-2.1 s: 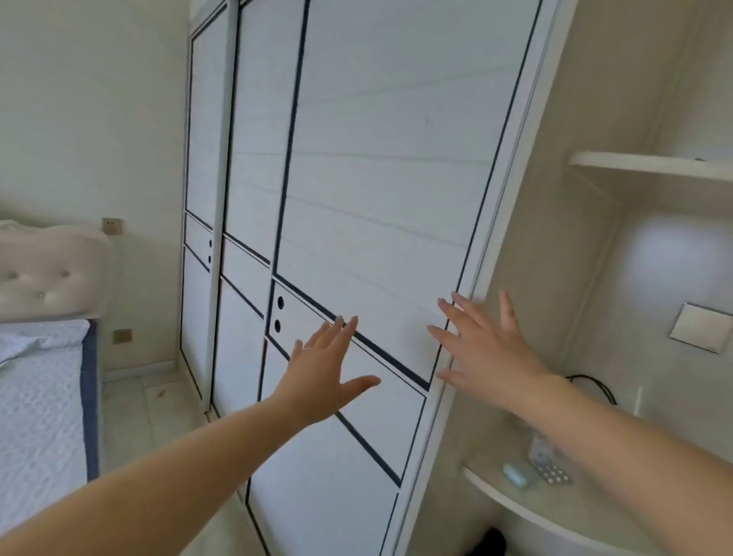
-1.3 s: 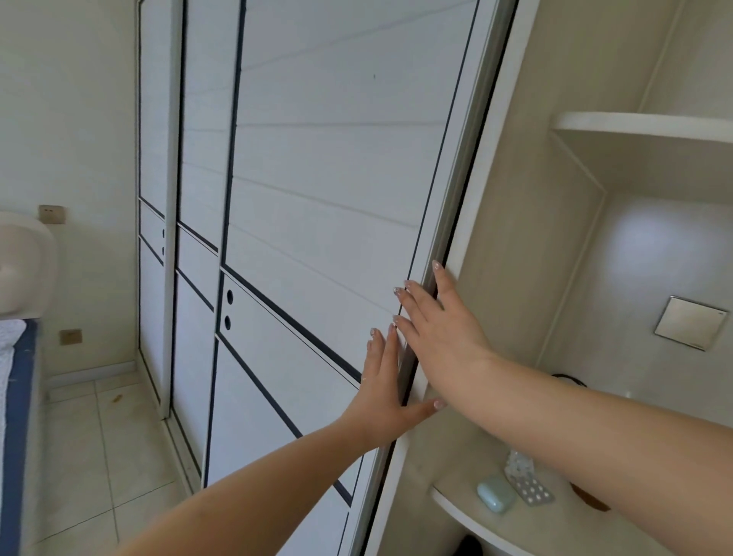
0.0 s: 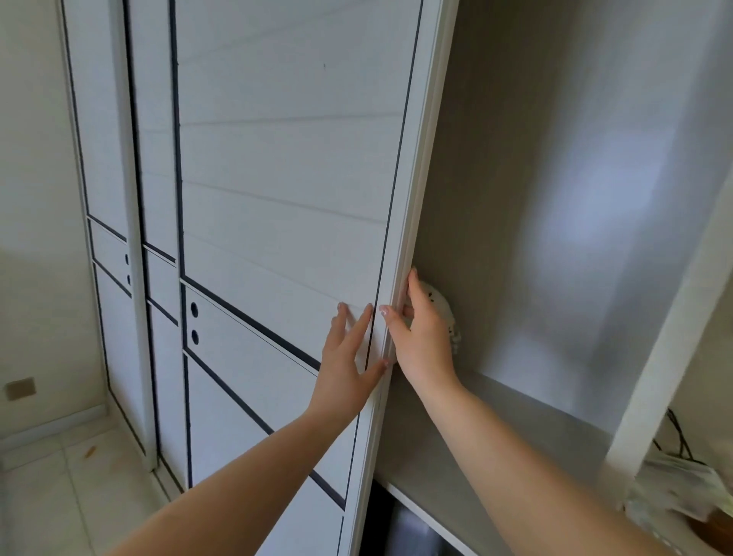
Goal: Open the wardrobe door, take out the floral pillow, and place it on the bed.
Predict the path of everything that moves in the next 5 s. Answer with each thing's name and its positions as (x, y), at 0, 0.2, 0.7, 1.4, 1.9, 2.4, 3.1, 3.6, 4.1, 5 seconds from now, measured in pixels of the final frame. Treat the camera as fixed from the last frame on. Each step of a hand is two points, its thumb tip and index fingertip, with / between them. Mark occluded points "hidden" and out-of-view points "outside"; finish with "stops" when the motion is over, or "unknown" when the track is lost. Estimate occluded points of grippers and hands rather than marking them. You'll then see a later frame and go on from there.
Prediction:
white sliding wardrobe door with black trim: (277, 201) (264, 197) (239, 192) (203, 182) (176, 178) (169, 177) stops
floral pillow with gingham ruffle: (441, 315) (441, 315) (441, 315) (441, 315) (441, 315) (441, 315) (357, 276) (362, 277) (354, 281) (315, 181)
left hand: (392, 356)/(370, 301) (367, 340)/(349, 291) (299, 313)/(289, 275) (252, 289)/(241, 263) (233, 278)/(225, 256) (248, 260)/(246, 241) (330, 270)/(302, 276) (347, 274)/(312, 290) (335, 277)/(309, 284) (261, 202)/(235, 141)
right hand: (383, 304)/(411, 264) (357, 295)/(383, 259) (305, 274)/(310, 253) (259, 256)/(263, 247) (241, 250)/(246, 239) (269, 253)/(267, 243) (391, 264)/(399, 256) (387, 269)/(404, 271) (389, 275)/(393, 279) (386, 202)/(396, 202)

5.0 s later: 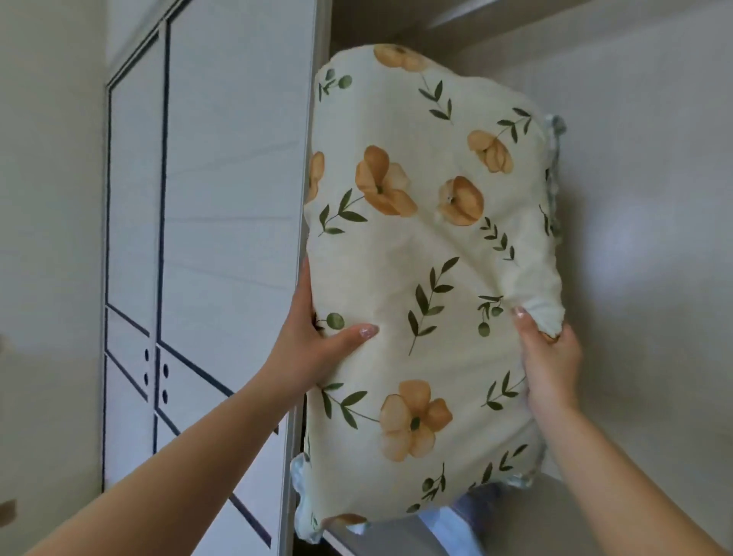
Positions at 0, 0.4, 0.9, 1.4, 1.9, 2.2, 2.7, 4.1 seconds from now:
floral pillow with gingham ruffle: (426, 287) (229, 275) outside outside outside outside outside outside
left hand: (379, 326)/(334, 247) (153, 343)/(108, 257) outside outside outside outside outside outside
right hand: (518, 309)/(526, 306) (362, 262)/(377, 255) (134, 357)/(152, 340) (57, 419)/(66, 411) outside outside outside outside

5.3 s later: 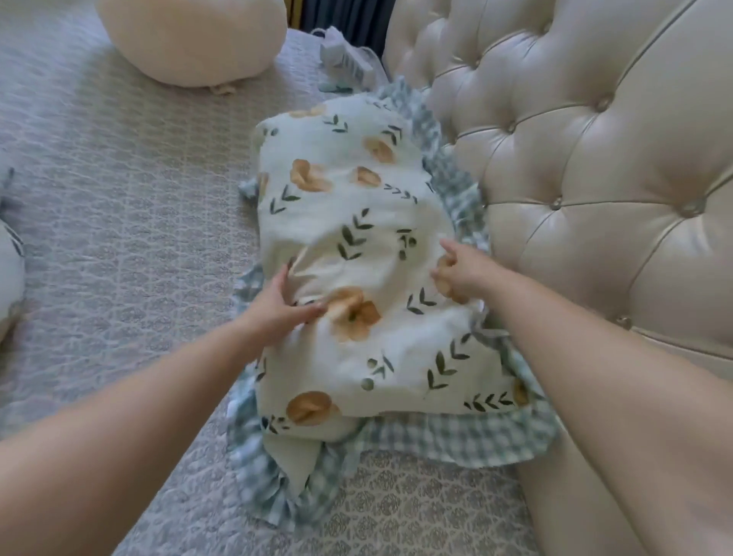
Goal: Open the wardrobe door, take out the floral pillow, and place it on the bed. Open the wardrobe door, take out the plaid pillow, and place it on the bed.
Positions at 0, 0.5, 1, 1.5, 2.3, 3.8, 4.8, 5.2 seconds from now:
floral pillow with gingham ruffle: (357, 261) (357, 256) (344, 189) (338, 184) outside hidden hidden hidden
left hand: (329, 305)/(290, 261) (358, 394)/(323, 316) (339, 278)/(315, 213) (332, 273)/(308, 219) outside unknown
right hand: (427, 268)/(439, 237) (420, 398)/(415, 339) (407, 276)/(393, 228) (397, 277)/(390, 237) unknown

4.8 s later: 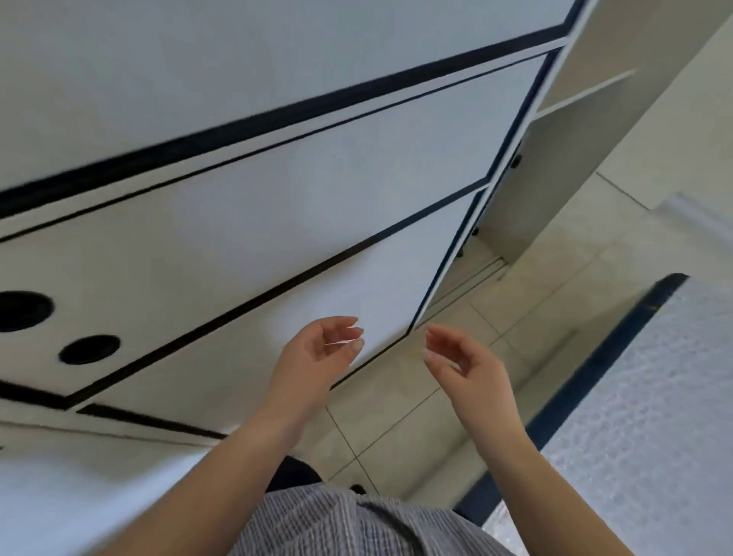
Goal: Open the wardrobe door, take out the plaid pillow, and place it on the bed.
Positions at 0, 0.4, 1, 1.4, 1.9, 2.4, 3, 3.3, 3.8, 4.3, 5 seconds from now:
left hand: (359, 341)/(360, 320) (516, 243)/(521, 228) (592, 144)/(600, 127) (551, 88)/(556, 71) (503, 34)/(477, 24) outside/(431, 24) (420, 0)/(394, 82) (427, 27)/(398, 75) (478, 34)/(460, 70) outside/(603, 17) outside
right hand: (420, 354)/(425, 329) (547, 255)/(557, 233) (634, 139)/(644, 118) (592, 63)/(597, 43) outside outside outside outside outside outside outside

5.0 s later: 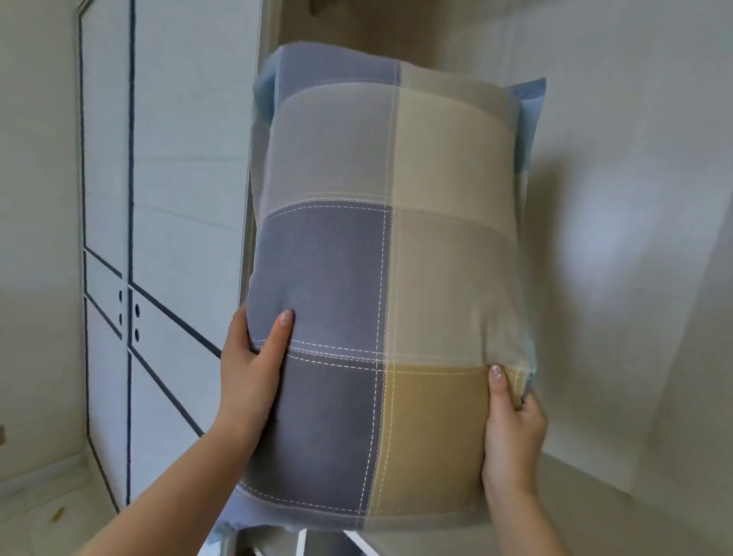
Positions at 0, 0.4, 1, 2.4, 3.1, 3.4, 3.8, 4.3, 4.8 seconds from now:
plaid pillow: (387, 292) (255, 254) outside outside outside outside outside outside outside
left hand: (281, 315)/(274, 293) (149, 298)/(152, 279) outside outside outside outside outside outside outside
right hand: (495, 370)/(490, 367) (379, 320)/(380, 321) (136, 264)/(144, 266) outside outside outside outside outside outside

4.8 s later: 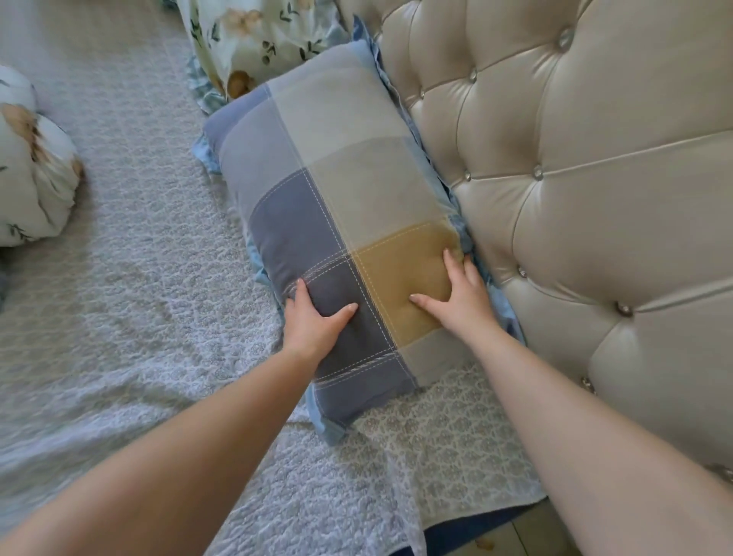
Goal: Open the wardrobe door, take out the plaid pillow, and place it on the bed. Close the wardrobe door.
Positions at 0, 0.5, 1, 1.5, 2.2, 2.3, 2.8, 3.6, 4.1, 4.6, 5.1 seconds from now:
left hand: (354, 301)/(304, 276) (446, 390)/(447, 374) unknown
right hand: (412, 292)/(448, 248) (579, 398)/(631, 334) unknown

